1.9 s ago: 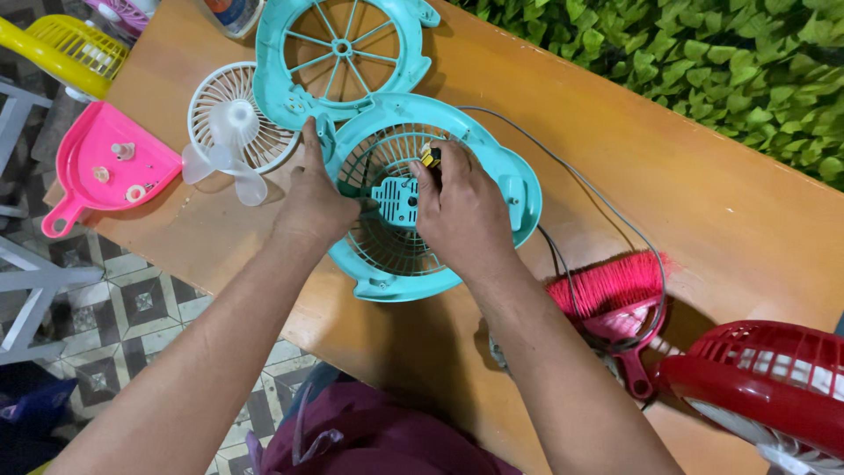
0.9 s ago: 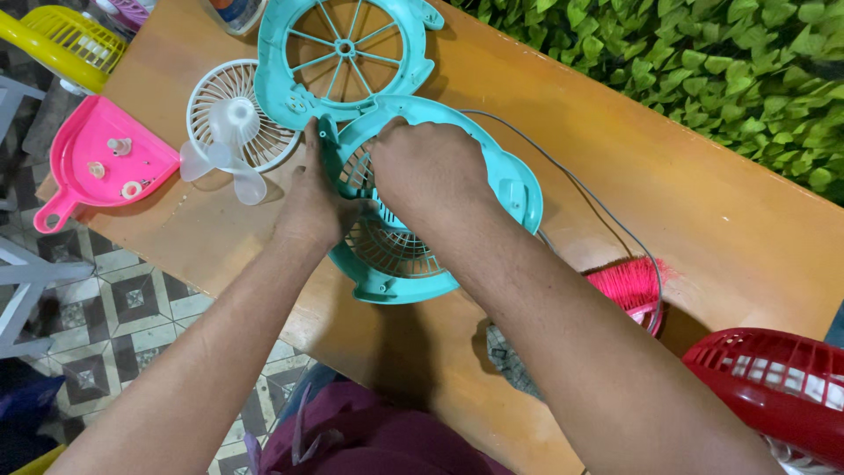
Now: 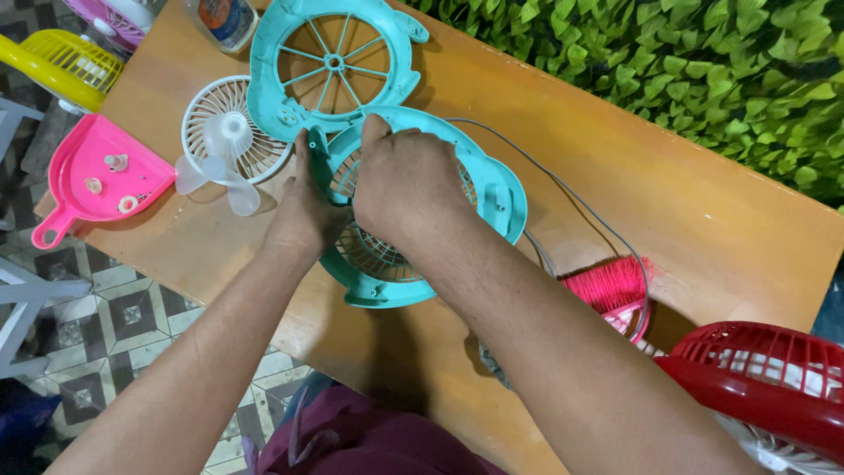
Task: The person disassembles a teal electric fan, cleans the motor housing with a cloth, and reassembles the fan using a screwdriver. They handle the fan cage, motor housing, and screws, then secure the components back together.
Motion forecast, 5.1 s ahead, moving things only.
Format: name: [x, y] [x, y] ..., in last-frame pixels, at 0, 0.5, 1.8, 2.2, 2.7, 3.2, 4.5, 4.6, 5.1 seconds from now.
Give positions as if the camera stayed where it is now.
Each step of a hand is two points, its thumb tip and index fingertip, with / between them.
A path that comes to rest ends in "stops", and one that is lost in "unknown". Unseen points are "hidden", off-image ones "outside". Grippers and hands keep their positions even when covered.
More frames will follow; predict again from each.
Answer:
right hand: [383, 181]/[393, 150] [378, 181]/[384, 145] [362, 190]/[363, 187] [368, 179]/[377, 171] [385, 214]/[396, 213] [402, 231]/[408, 229] [373, 216]/[384, 197] [387, 229]/[390, 215] [357, 225]/[381, 208]

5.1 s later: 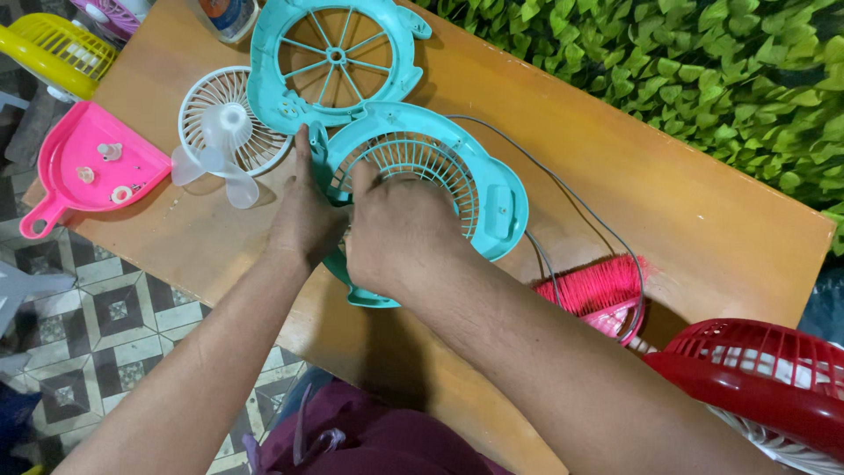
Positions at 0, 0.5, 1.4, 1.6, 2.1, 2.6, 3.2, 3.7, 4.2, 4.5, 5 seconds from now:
right hand: [360, 224]/[384, 207] [378, 217]/[380, 196] [366, 218]/[383, 206] [364, 227]/[363, 193] [365, 231]/[369, 205] [377, 229]/[379, 203] [376, 226]/[373, 200] [370, 218]/[385, 199] [363, 220]/[380, 227] [370, 203]/[383, 222] [382, 219]/[383, 204]

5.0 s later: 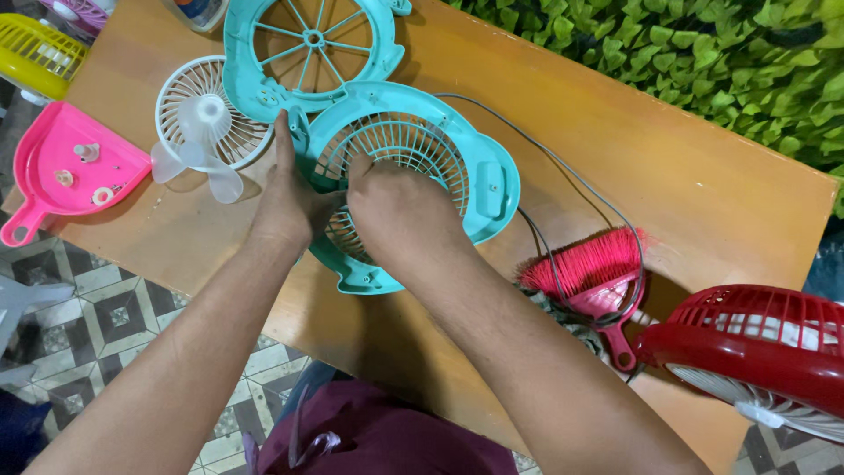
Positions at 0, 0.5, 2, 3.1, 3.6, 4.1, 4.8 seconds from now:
teal fan cage with motor housing: [400, 187] [395, 191] [393, 200] [393, 200] [393, 200] [378, 196] [373, 194]
yellow and black screwdriver: hidden [517, 197] [507, 303] [482, 319] [489, 318] [484, 314] [482, 317]
small metal screw: hidden hidden hidden hidden [340, 216] [389, 190] [422, 172]
left hand: [349, 196]/[271, 109] [339, 196]/[266, 118] [68, 203]/[66, 195] [79, 192]/[96, 187] [334, 223]/[343, 214] [391, 191]/[403, 187] [422, 173]/[419, 172]
right hand: [376, 199]/[376, 184] [506, 203]/[513, 174] [501, 318]/[513, 311] [475, 323]/[494, 318] stops

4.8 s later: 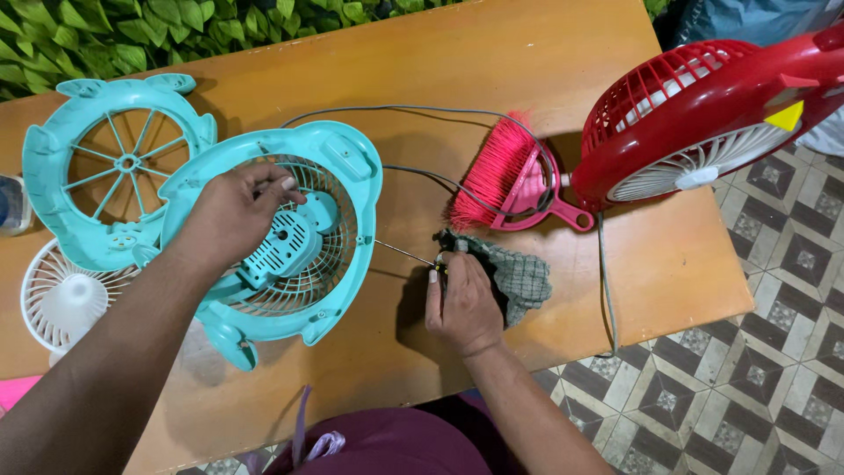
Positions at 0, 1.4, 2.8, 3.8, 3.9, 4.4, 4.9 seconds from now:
yellow and black screwdriver: [434, 267] [435, 266] [436, 267] [435, 268] [435, 269] [463, 239] [439, 236]
left hand: [290, 185]/[291, 187] [299, 187]/[300, 183] [318, 194]/[316, 190] [313, 196]/[305, 198] [312, 195]/[306, 195] stops
right hand: [437, 274]/[444, 258] [436, 274]/[444, 259] [439, 277]/[446, 261] [438, 279]/[446, 262] [436, 281]/[444, 262] [464, 250]/[480, 233] [438, 244]/[453, 228]

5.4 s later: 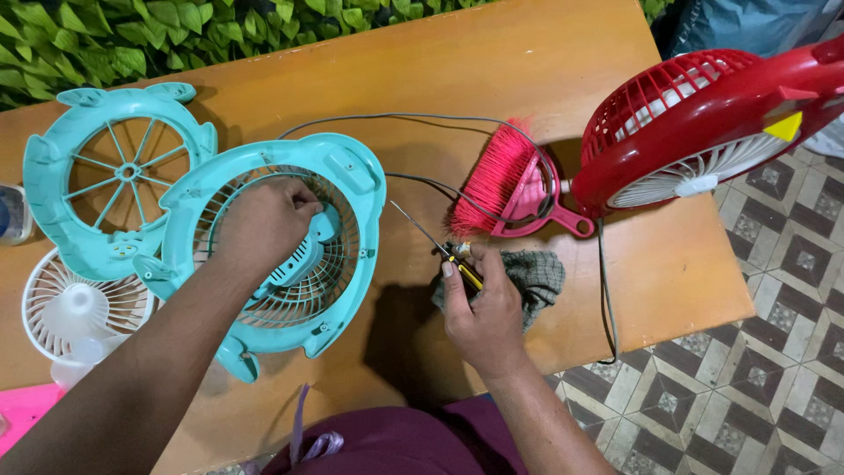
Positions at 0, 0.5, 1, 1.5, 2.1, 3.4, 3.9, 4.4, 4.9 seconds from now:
yellow and black screwdriver: [447, 255] [449, 257] [448, 258] [357, 220] [342, 201] [329, 196] hidden hidden hidden
left hand: [319, 208]/[310, 207] [320, 203]/[314, 206] [318, 212]/[310, 212] [312, 203]/[307, 203] [309, 202]/[306, 202] [310, 202]/[307, 202] [304, 211]/[301, 204] [281, 213]/[283, 215] [317, 214]/[320, 196]
right hand: [448, 266]/[464, 251] [450, 269]/[462, 253] [451, 270]/[465, 253] [348, 231]/[360, 210] [336, 209]/[348, 193] [326, 205]/[340, 195] [298, 212]/[290, 190] [296, 207]/[292, 189] [278, 199]/[282, 173]

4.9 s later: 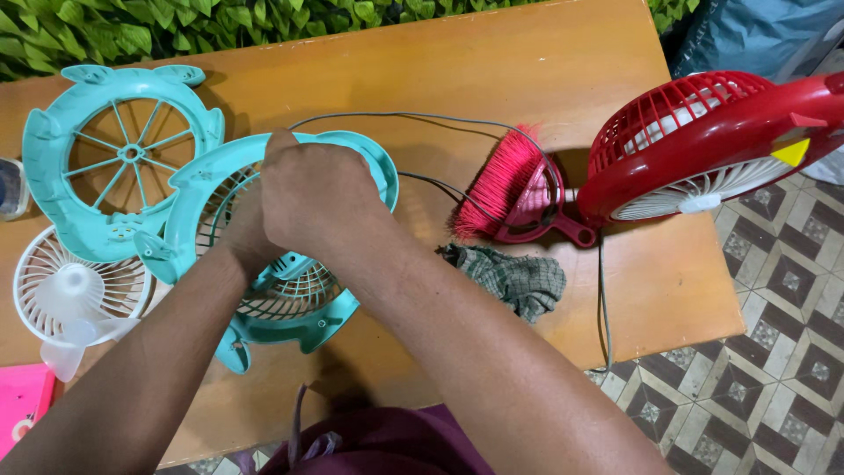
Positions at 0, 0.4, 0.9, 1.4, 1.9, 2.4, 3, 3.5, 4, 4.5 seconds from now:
left hand: [321, 213]/[324, 195] [322, 209]/[316, 202] [324, 210]/[321, 188] [321, 205]/[317, 189] [332, 205]/[324, 167] [337, 204]/[323, 164] [342, 197]/[330, 166] [346, 196]/[340, 173] [344, 192]/[329, 169] [313, 193]/[309, 183]
right hand: [290, 194]/[296, 168] [311, 175]/[314, 152] [298, 188]/[306, 168] [290, 181]/[301, 160] [273, 184]/[289, 152] [277, 176]/[299, 149] [287, 178]/[309, 155] [288, 186]/[295, 158] [289, 177]/[303, 146] [339, 181]/[349, 147]

